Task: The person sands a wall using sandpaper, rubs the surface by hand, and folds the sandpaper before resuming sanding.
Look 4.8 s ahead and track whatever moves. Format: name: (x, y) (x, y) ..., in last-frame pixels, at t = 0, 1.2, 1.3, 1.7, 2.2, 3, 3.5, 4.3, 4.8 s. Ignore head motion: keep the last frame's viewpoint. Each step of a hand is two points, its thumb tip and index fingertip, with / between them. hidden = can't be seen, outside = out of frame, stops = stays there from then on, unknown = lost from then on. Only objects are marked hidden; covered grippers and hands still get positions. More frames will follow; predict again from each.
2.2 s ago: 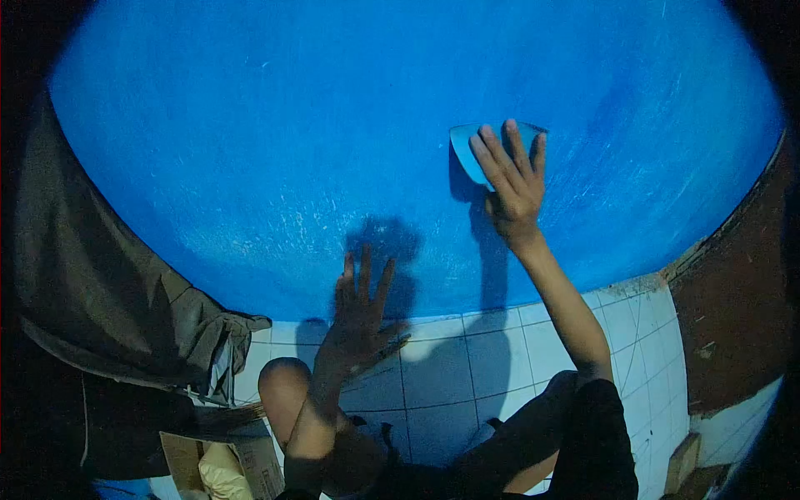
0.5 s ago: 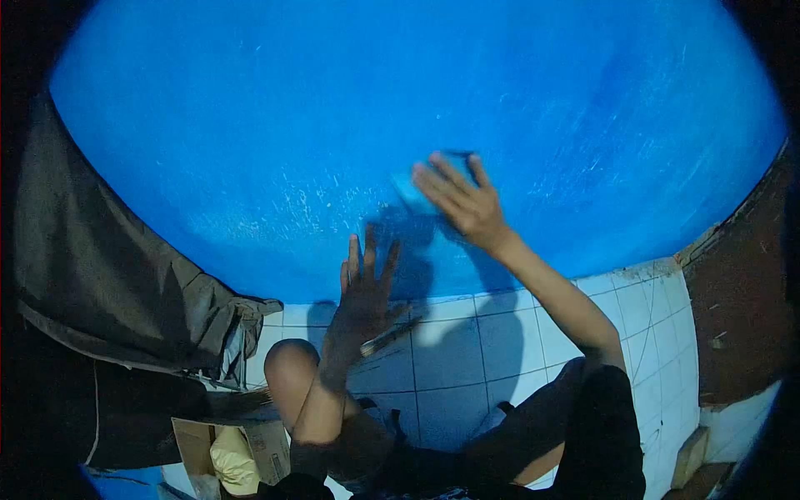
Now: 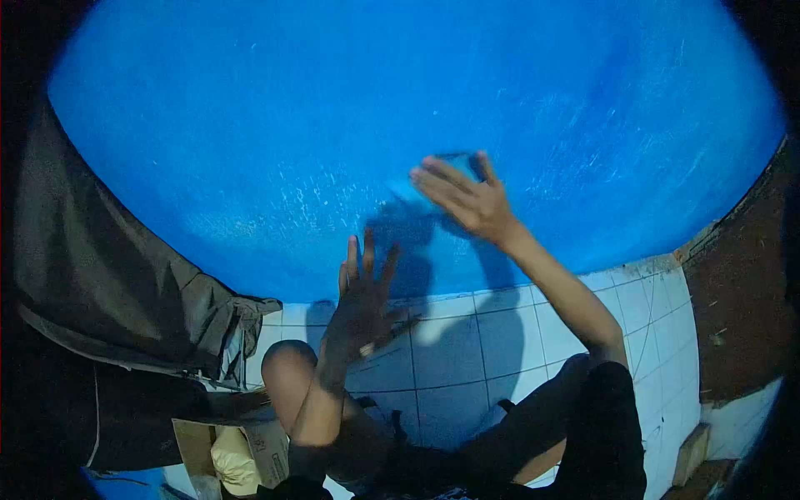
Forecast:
light blue sandpaper sheet: (438, 182) (431, 192) (432, 193) (447, 184) (451, 188) (449, 179) (488, 138) (482, 148) (473, 162)
right hand: (438, 196)/(419, 179) (440, 202)/(416, 187) (445, 196)/(417, 187) (460, 190)/(435, 172) (462, 199)/(436, 182) (460, 195)/(436, 182) (486, 169)/(461, 142) (488, 169)/(469, 146) (468, 187)/(455, 169)

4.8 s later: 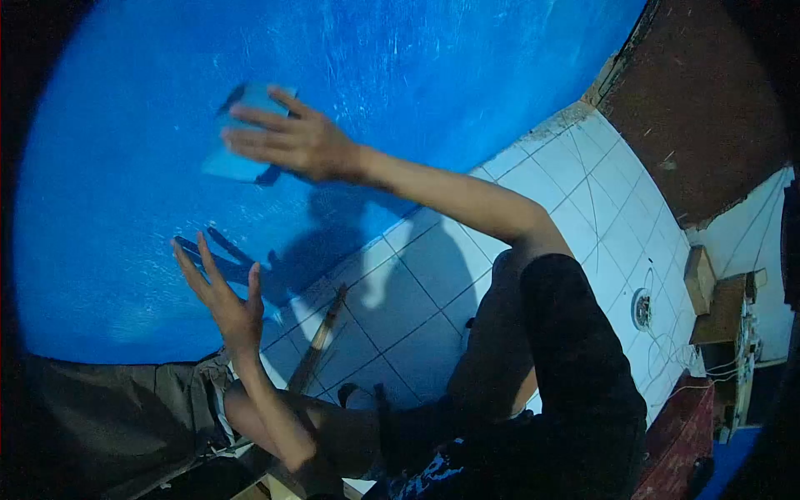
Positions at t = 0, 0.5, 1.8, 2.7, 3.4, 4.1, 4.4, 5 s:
light blue sandpaper sheet: (250, 134) (254, 177) (251, 197) (238, 149) (248, 188) (244, 184) (237, 140) (243, 181)
right hand: (263, 159)/(235, 154) (272, 194)/(240, 197) (269, 200)/(234, 212) (259, 162)/(219, 170) (268, 187)/(232, 195) (268, 186)/(230, 186) (257, 150)/(221, 145) (262, 194)/(227, 198)

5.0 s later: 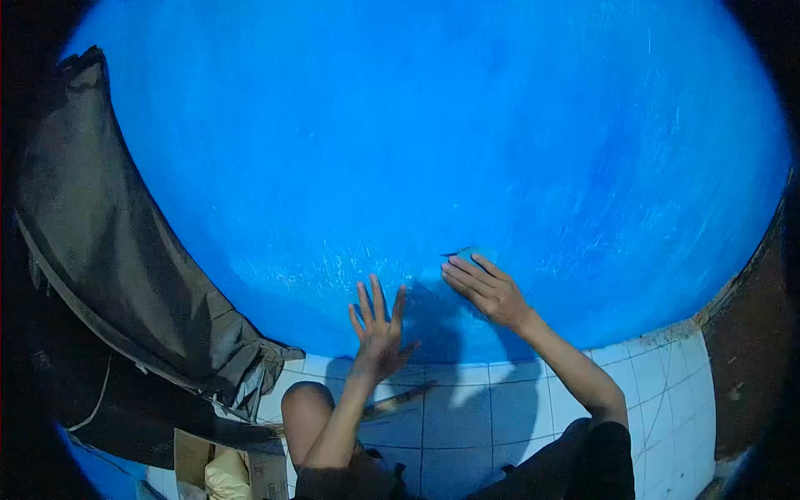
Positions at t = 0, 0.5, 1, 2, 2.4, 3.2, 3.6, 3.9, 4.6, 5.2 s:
light blue sandpaper sheet: (460, 271) (472, 260) (471, 258) (471, 259) (470, 263) (469, 264) (455, 253) (447, 278) (463, 224) (459, 258)
left hand: (416, 342)/(401, 285) (418, 342)/(400, 286) (400, 306)/(358, 243) (288, 201)/(222, 103) (278, 211)/(214, 115) (203, 212)/(150, 142) (407, 266)/(387, 232) (418, 270)/(418, 240) (427, 277)/(413, 246) (425, 276)/(411, 242)
right hand: (464, 289)/(444, 275) (480, 276)/(462, 256) (479, 272)/(458, 256) (476, 279)/(456, 263) (473, 278)/(455, 263) (471, 275)/(448, 262) (453, 261)/(428, 245) (439, 286)/(422, 269) (434, 247)/(447, 208) (438, 268)/(441, 240)

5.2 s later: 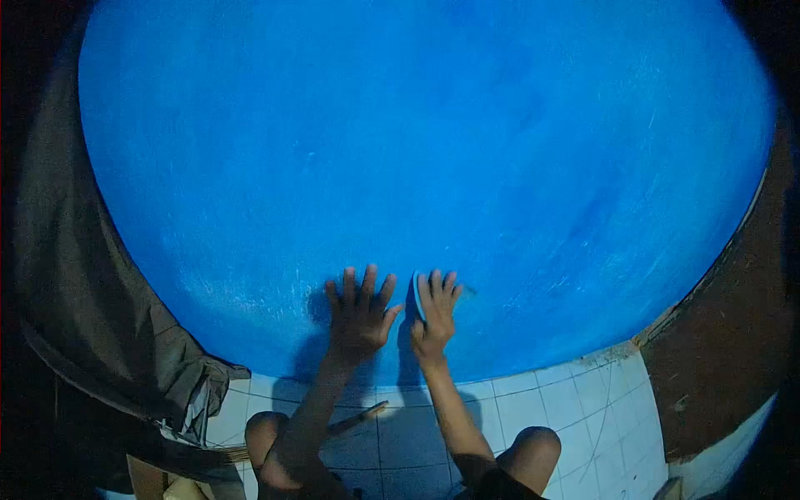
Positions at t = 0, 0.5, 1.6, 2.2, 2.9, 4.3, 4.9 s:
light blue sandpaper sheet: (438, 295) (452, 279) (464, 236) (446, 267) (436, 276) (428, 276) (460, 248)
left hand: (397, 309)/(389, 276) (375, 295)/(366, 262) (356, 279)/(354, 269) (366, 290)/(363, 279) (366, 283)/(357, 250) (335, 279)/(307, 246) (322, 272)/(290, 246)
right hand: (416, 304)/(419, 276) (432, 282)/(429, 248) (435, 252)/(439, 212) (419, 280)/(421, 245) (420, 291)/(402, 257) (421, 277)/(421, 249) (441, 257)/(433, 226)

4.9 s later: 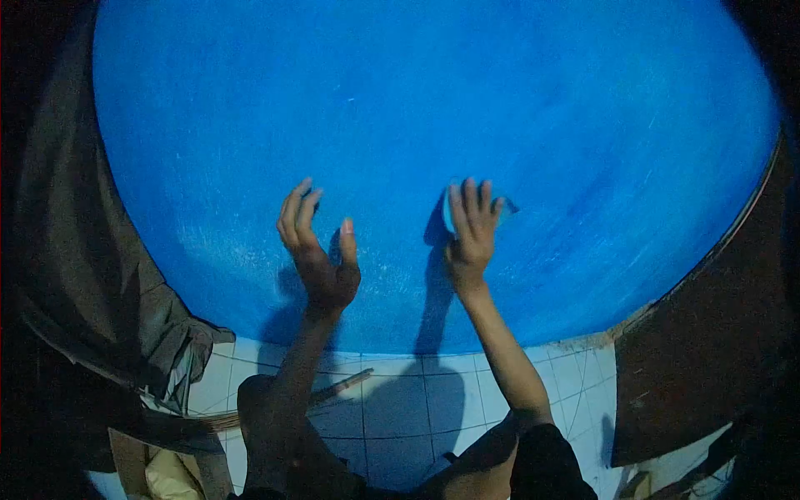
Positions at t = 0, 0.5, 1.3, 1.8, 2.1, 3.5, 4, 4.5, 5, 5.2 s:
light blue sandpaper sheet: (474, 210) (421, 238) (479, 213) (452, 220) (449, 223) (413, 247) (465, 213) (423, 231) (427, 234) (413, 197)
left hand: (341, 221)/(313, 191) (359, 234)/(337, 204) (392, 239)/(376, 199) (393, 238)/(380, 197) (394, 237)/(382, 197) (390, 246)/(392, 206) (390, 248)/(391, 207) (425, 294)/(441, 238) (400, 241)/(434, 225) (396, 214)/(426, 186)
right hand: (454, 218)/(452, 186) (419, 245)/(398, 225) (457, 222)/(444, 199) (457, 227)/(441, 203) (440, 233)/(429, 209) (414, 253)/(405, 229) (459, 224)/(453, 199) (425, 258)/(412, 240) (528, 212)/(530, 184) (549, 199)/(557, 178)

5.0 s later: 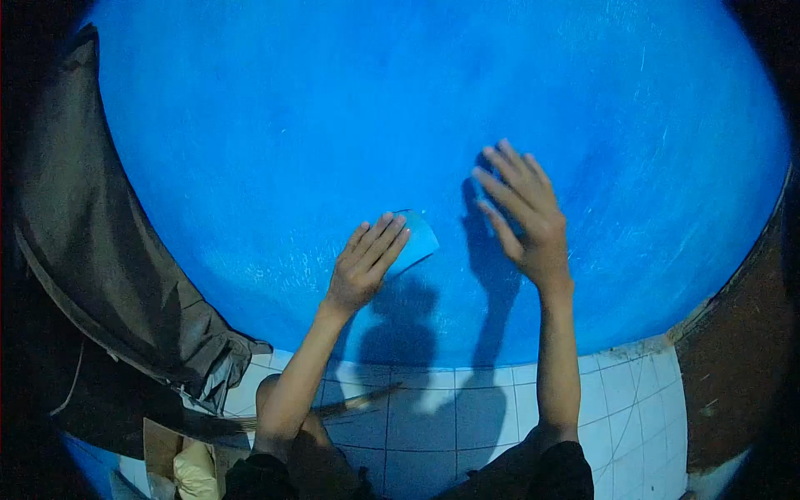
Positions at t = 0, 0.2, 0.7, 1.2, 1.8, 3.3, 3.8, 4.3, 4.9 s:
light blue sandpaper sheet: (402, 241) (372, 205) (344, 169) (368, 177) (357, 185) (368, 225) (372, 213) (388, 236) (364, 160)
left hand: (378, 251)/(406, 231) (363, 224)/(379, 193) (355, 201)/(339, 157) (363, 208)/(355, 159) (359, 215)/(354, 170) (377, 246)/(366, 208) (379, 230)/(365, 190) (372, 259)/(387, 217) (383, 187)/(362, 143)
right hand: (490, 203)/(478, 169) (529, 185)/(526, 157) (524, 195)/(528, 169) unknown

